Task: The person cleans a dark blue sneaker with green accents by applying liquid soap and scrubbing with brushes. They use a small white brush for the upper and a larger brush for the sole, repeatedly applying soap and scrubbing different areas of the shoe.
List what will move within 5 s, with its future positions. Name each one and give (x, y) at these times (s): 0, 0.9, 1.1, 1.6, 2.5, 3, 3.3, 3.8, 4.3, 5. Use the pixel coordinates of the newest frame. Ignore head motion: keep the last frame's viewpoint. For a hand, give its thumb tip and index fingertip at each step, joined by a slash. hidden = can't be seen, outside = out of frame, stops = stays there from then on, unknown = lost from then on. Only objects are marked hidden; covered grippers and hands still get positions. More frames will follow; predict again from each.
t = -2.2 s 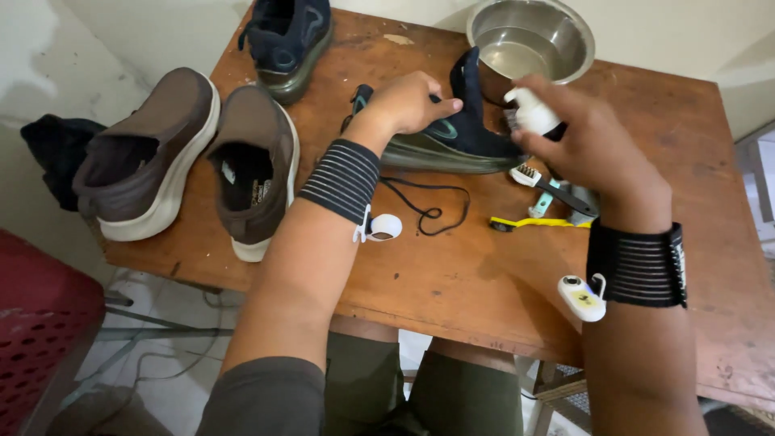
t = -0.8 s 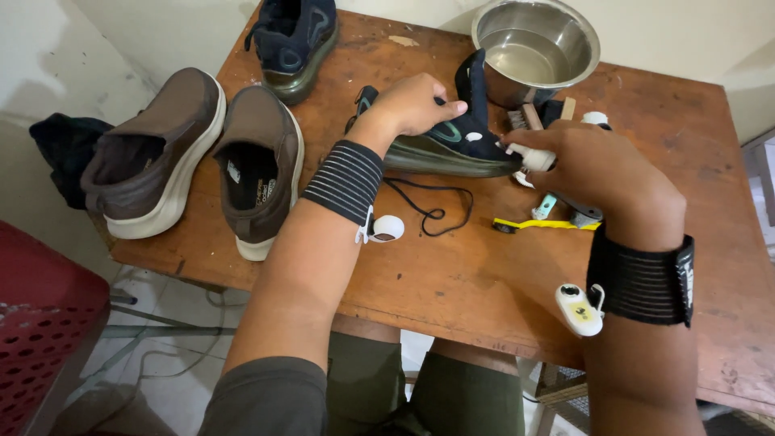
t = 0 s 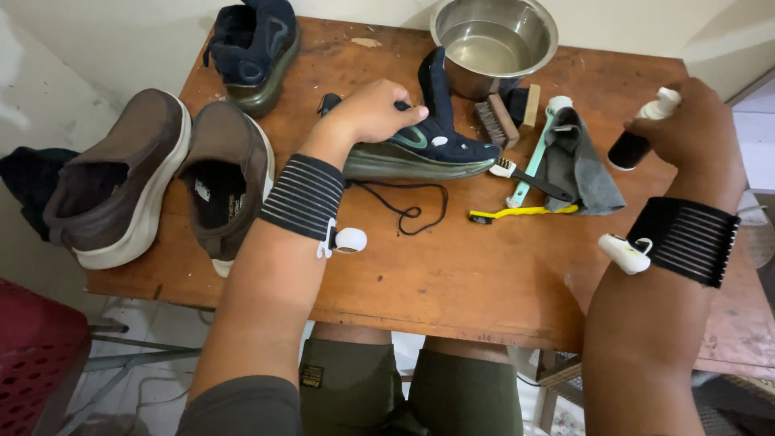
dark blue sneaker with green accents: (414, 145) (413, 187) (413, 179) (412, 163) (412, 153) (414, 140) (414, 138) (415, 138) (415, 140) (413, 147)
small white brush with black handle: (521, 176) (521, 176) (521, 176) (507, 169) (525, 110) (460, 116) (442, 111) (465, 123) (472, 128) (456, 139)
left hand: (426, 110)/(408, 116) (419, 169)/(413, 165) (419, 163)/(414, 160) (420, 143)/(408, 138) (421, 132)/(396, 122) (420, 106)/(386, 122) (417, 99)/(378, 113) (407, 97)/(376, 113) (411, 99)/(386, 117) (420, 107)/(399, 125)
right hand: (631, 126)/(664, 97) (659, 62)/(675, 102) (591, 94)/(579, 94) (526, 181)/(535, 171) (559, 111)/(572, 146) (506, 123)/(485, 104) (498, 119)/(474, 100) (516, 122)/(490, 110) (522, 129)/(496, 117) (501, 137)/(476, 129)

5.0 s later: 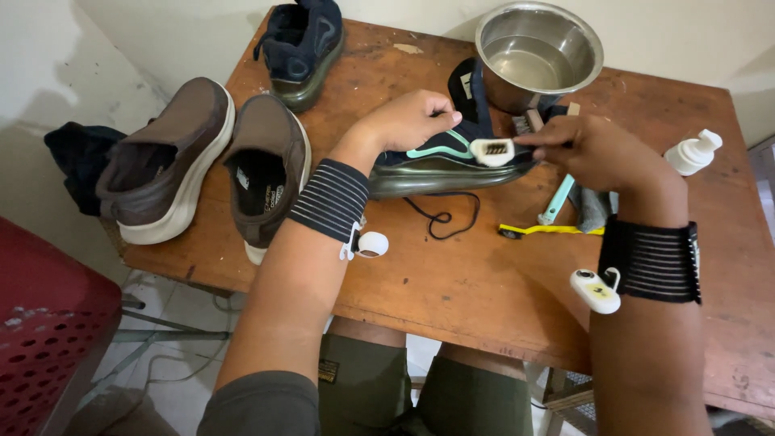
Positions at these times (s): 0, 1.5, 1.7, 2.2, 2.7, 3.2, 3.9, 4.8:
dark blue sneaker with green accents: (449, 154) (451, 152) (451, 155) (452, 159) (451, 160) (457, 183) stops
small white brush with black handle: (510, 149) (510, 137) (518, 150) (520, 155) (512, 155) (513, 169) (529, 166) (506, 186)
left hand: (460, 116)/(438, 131) (457, 113)/(439, 130) (460, 117)/(437, 132) (462, 122)/(444, 138) (464, 127)/(450, 136) (484, 160)/(479, 160) stops
right hand: (539, 152)/(514, 141) (539, 140)/(514, 130) (547, 148)/(523, 139) (552, 154)/(525, 148) (543, 151)/(514, 144) (539, 163)/(514, 157) (554, 162)/(531, 157) (536, 176)/(505, 176)

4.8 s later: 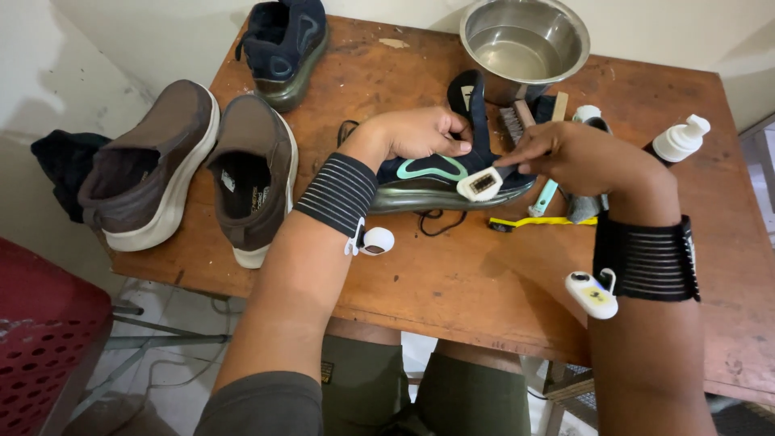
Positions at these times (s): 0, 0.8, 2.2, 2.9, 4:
small white brush with black handle: (495, 178) (525, 155) (507, 169) (501, 175) (499, 177)
right hand: (525, 167)/(494, 168) (558, 148)/(528, 146) (539, 162)/(509, 157) (531, 164)/(500, 163) (528, 167)/(499, 166)

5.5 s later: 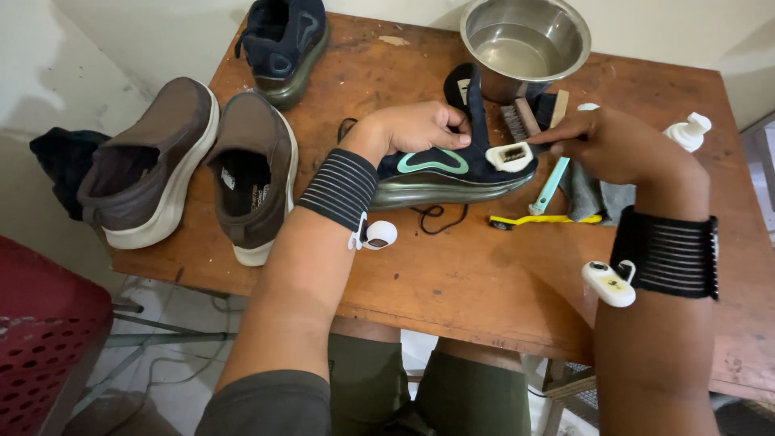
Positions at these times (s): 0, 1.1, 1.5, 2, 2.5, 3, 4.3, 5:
small white brush with black handle: (526, 153) (506, 165) (515, 157) (555, 114) (560, 48) (537, 60) (557, 39) (581, 42)
right hand: (556, 148)/(530, 143) (535, 156)/(505, 155) (547, 153)/(521, 146) (586, 122)/(561, 112) (586, 57)/(573, 68) (550, 62)/(568, 53) (581, 36)/(576, 41) (618, 36)/(608, 43)

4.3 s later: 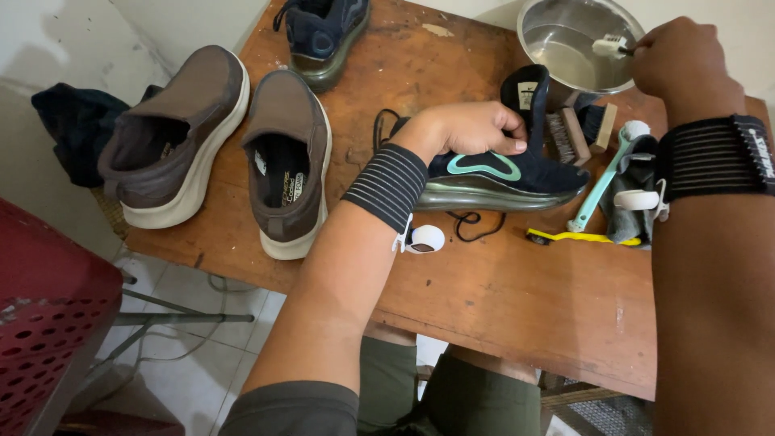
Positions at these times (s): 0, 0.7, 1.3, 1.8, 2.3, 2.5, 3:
small white brush with black handle: (621, 50) (643, 55) (640, 66) (639, 72) stops
right hand: (649, 49)/(640, 54) (685, 54)/(671, 60) (683, 58)/(673, 68) (677, 63)/(672, 73) stops

